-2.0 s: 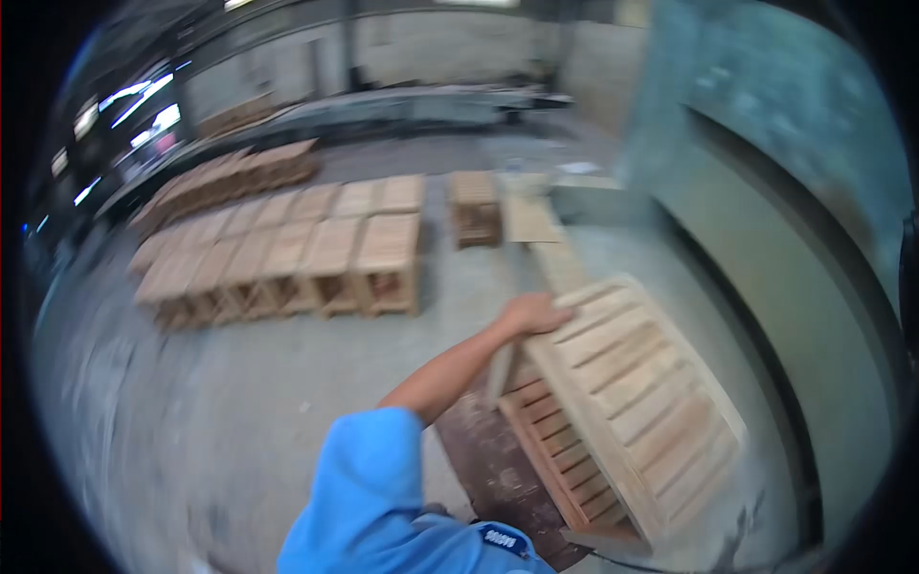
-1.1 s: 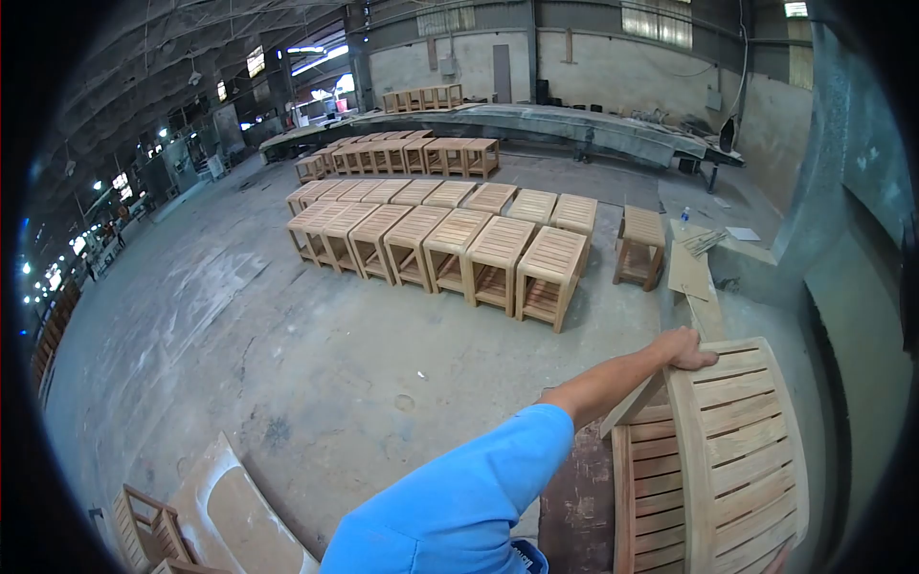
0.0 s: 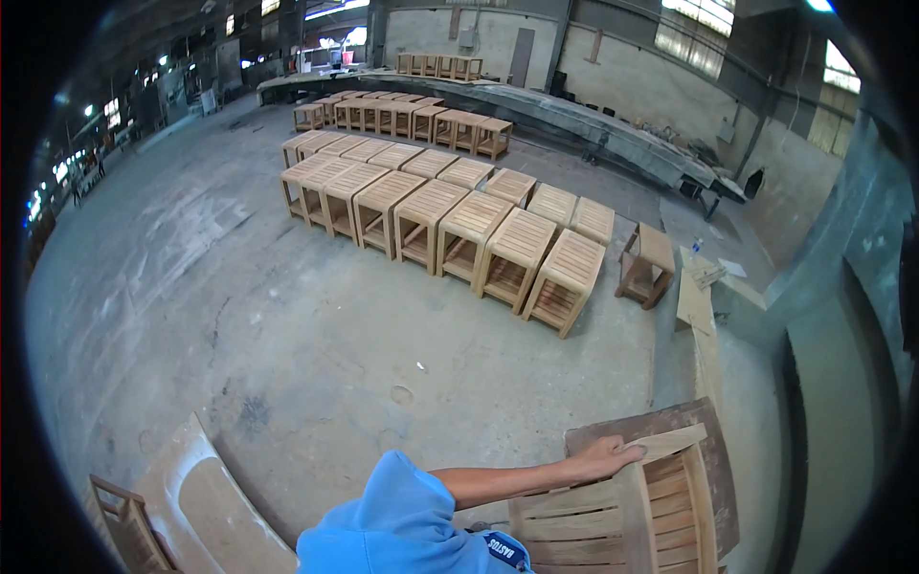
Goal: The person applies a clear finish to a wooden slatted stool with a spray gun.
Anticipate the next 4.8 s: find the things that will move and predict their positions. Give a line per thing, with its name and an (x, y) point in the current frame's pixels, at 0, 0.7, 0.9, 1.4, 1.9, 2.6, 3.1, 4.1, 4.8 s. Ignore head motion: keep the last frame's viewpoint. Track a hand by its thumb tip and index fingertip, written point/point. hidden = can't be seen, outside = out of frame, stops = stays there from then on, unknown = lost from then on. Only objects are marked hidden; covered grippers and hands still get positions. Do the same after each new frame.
wooden slatted stool: (617, 517) (398, 349) (336, 303) (264, 229) (216, 206) (205, 185) (214, 167) (246, 158) (280, 170)
left hand: (640, 446)/(614, 458) (320, 269)/(329, 289) (264, 244)/(274, 263) (200, 217)/(203, 232) (176, 195)/(177, 205) (181, 168)/(181, 176) (201, 154)/(201, 161) (261, 138)/(263, 142) (299, 154)/(302, 158)
right hand: (786, 518)/(776, 515) (561, 255)/(558, 262) (480, 242)/(479, 250) (362, 201)/(358, 209) (284, 186)/(282, 193) (253, 173)/(254, 180) (246, 155)/(247, 162) (242, 167)/(244, 173) (263, 183)/(264, 189)

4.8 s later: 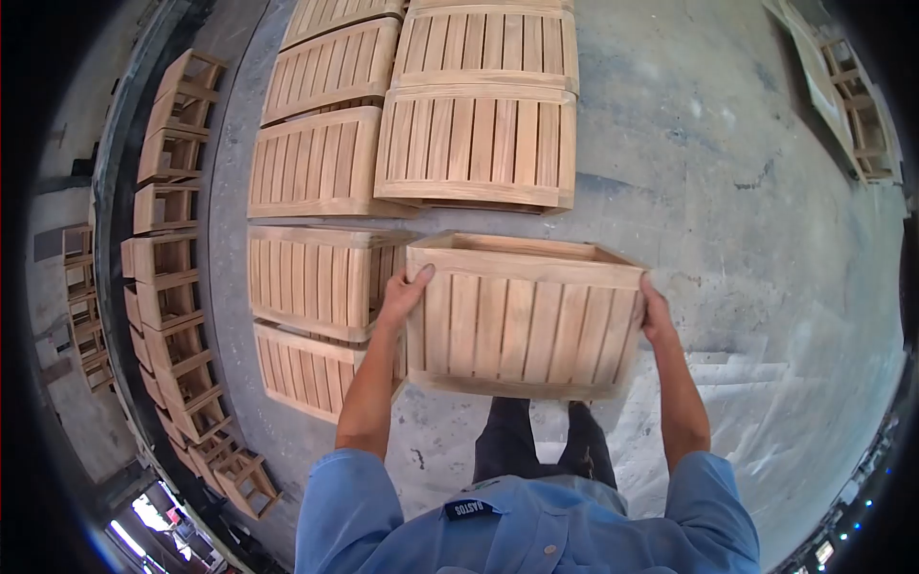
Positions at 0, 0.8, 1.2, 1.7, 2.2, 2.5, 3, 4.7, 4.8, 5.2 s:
wooden slatted stool: (523, 316) (473, 275) (503, 281) hidden hidden hidden hidden hidden hidden hidden
left hand: (430, 270)/(424, 269) (399, 274)/(379, 263) (479, 321)/(475, 322) (688, 137)/(675, 132) (750, 75)/(734, 71) (798, 84)/(784, 79) (828, 78)/(823, 77) unknown
right hand: (645, 276)/(632, 281) (607, 308)/(621, 302) (728, 387)/(725, 391) (791, 362)/(783, 367) (776, 370)/(768, 379) (820, 326)/(814, 335) (862, 224)/(858, 229) unknown

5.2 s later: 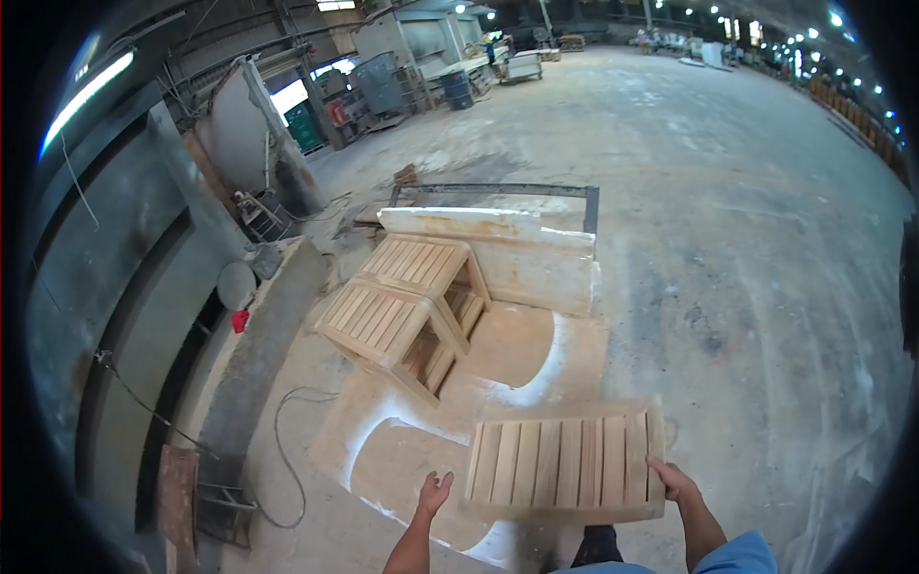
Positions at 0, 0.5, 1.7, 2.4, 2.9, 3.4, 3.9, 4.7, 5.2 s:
wooden slatted stool: (566, 462) (550, 516) outside (133, 511) (136, 476) (131, 466) (125, 464) (126, 478) (131, 479)
metal spray gun with hose: (103, 357) (103, 357) (103, 357) (103, 357) (103, 357) (103, 357) (101, 362) (95, 422) (97, 427)
left hand: (451, 477)/(435, 475) (452, 511)/(451, 525) unknown
right hand: (649, 460)/(644, 467) (636, 495)/(642, 499) (220, 549)/(230, 554) (125, 455)/(129, 459) (127, 432)/(132, 438) (134, 417)/(137, 418) (101, 362)/(101, 363) (91, 427)/(93, 416) (94, 428)/(96, 425)

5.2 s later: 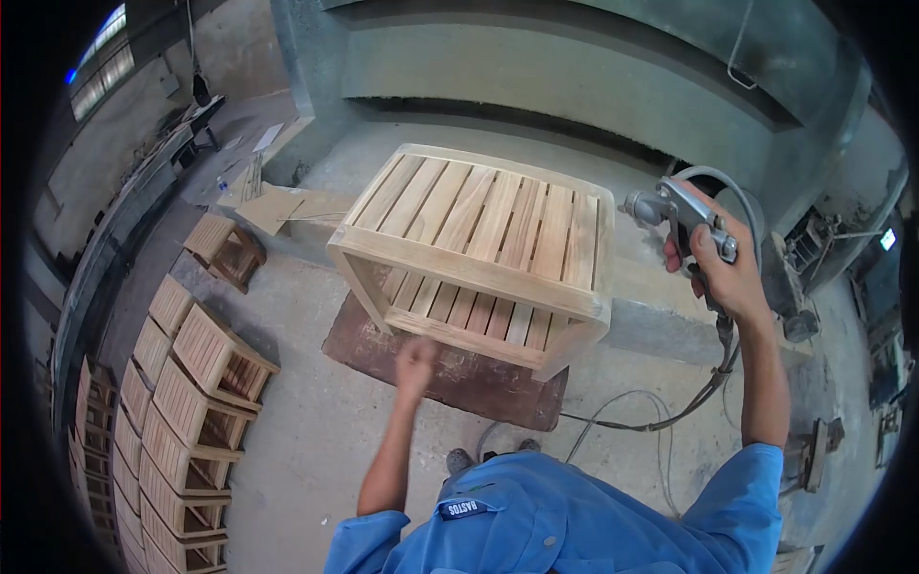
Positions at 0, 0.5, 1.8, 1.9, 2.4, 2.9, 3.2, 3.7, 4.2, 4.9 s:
wooden slatted stool: (477, 251) (483, 248) (526, 259) (523, 260) (529, 265) (501, 260) (498, 256) (459, 245) (478, 236) (534, 259)
metal spray gun with hose: (686, 222) (659, 221) (711, 252) (715, 254) (720, 276) (701, 318) (683, 287) (482, 200) (533, 342) (511, 309)
brown-topped turntable stand: (452, 352) (442, 345) (468, 341) (470, 342) (469, 346) (457, 351) (452, 360) (474, 360) stops
left hand: (428, 345)/(428, 339) (560, 390)/(537, 354) (535, 401)/(505, 370) (537, 400)/(507, 369) (548, 398)/(519, 365) (566, 388)/(541, 356) (504, 385)/(485, 357) (336, 322)/(326, 307) (425, 239)/(393, 210) (437, 243)/(394, 219)
right hand: (694, 225)/(673, 187) (665, 231)/(639, 198) (718, 270)/(692, 234) (722, 267)/(702, 233) (726, 290)/(708, 256) (727, 329)/(691, 283) (711, 305)/(672, 259) (480, 232)/(465, 184) (527, 356)/(527, 322) (504, 318)/(507, 296)

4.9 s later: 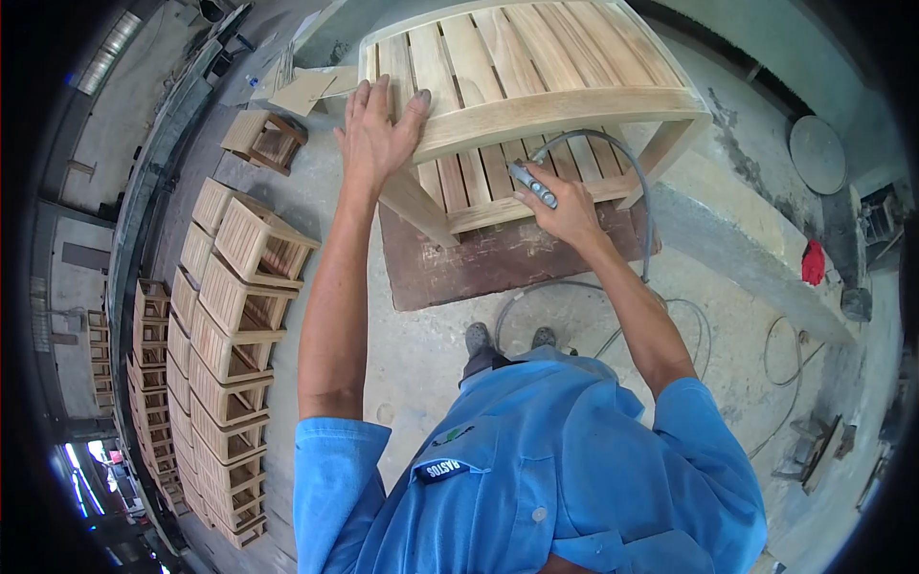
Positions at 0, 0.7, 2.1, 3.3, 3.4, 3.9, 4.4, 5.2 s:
wooden slatted stool: (528, 112) (549, 130) (563, 137) (568, 146) (570, 148) (543, 146) (544, 138) (587, 121)
metal spray gun with hose: (533, 184) (534, 196) (557, 146) (633, 183) (637, 199) (642, 193) (653, 212) (608, 230)
right hand: (521, 194)/(530, 167) (521, 207)/(529, 180) (540, 145)/(549, 143) (621, 187)/(634, 168) (624, 203)/(637, 182) (625, 200)/(639, 177) (638, 216)/(652, 193) (620, 234)/(600, 230)

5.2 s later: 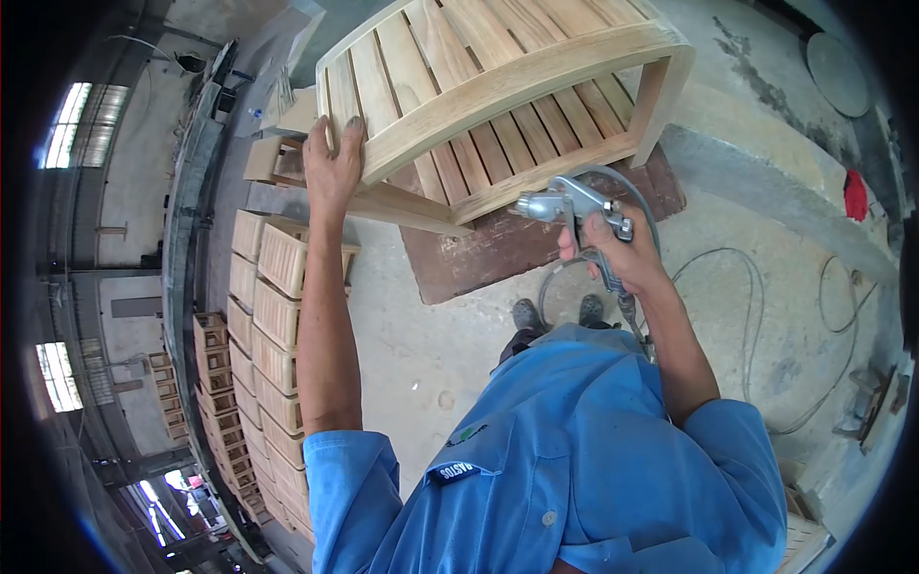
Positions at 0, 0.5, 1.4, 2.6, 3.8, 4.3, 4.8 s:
wooden slatted stool: (495, 103) (495, 102) (435, 116) (499, 96) (464, 83) (475, 61) (477, 46)
metal spray gun with hose: (574, 210) (570, 256) (477, 243) (588, 127) (541, 138) (522, 173) (498, 183)
left hand: (351, 127)/(322, 121) (356, 189)/(354, 181) (377, 199)/(358, 182) (355, 191)/(349, 183) (327, 107)/(334, 98) (374, 94)/(362, 87) (375, 86)/(369, 81)
right hand: (583, 214)/(570, 209) (559, 262)/(561, 243) (457, 252)/(486, 230) (573, 122)/(596, 117) (522, 140)/(547, 126) (511, 182)/(532, 151) (493, 206)/(513, 169)

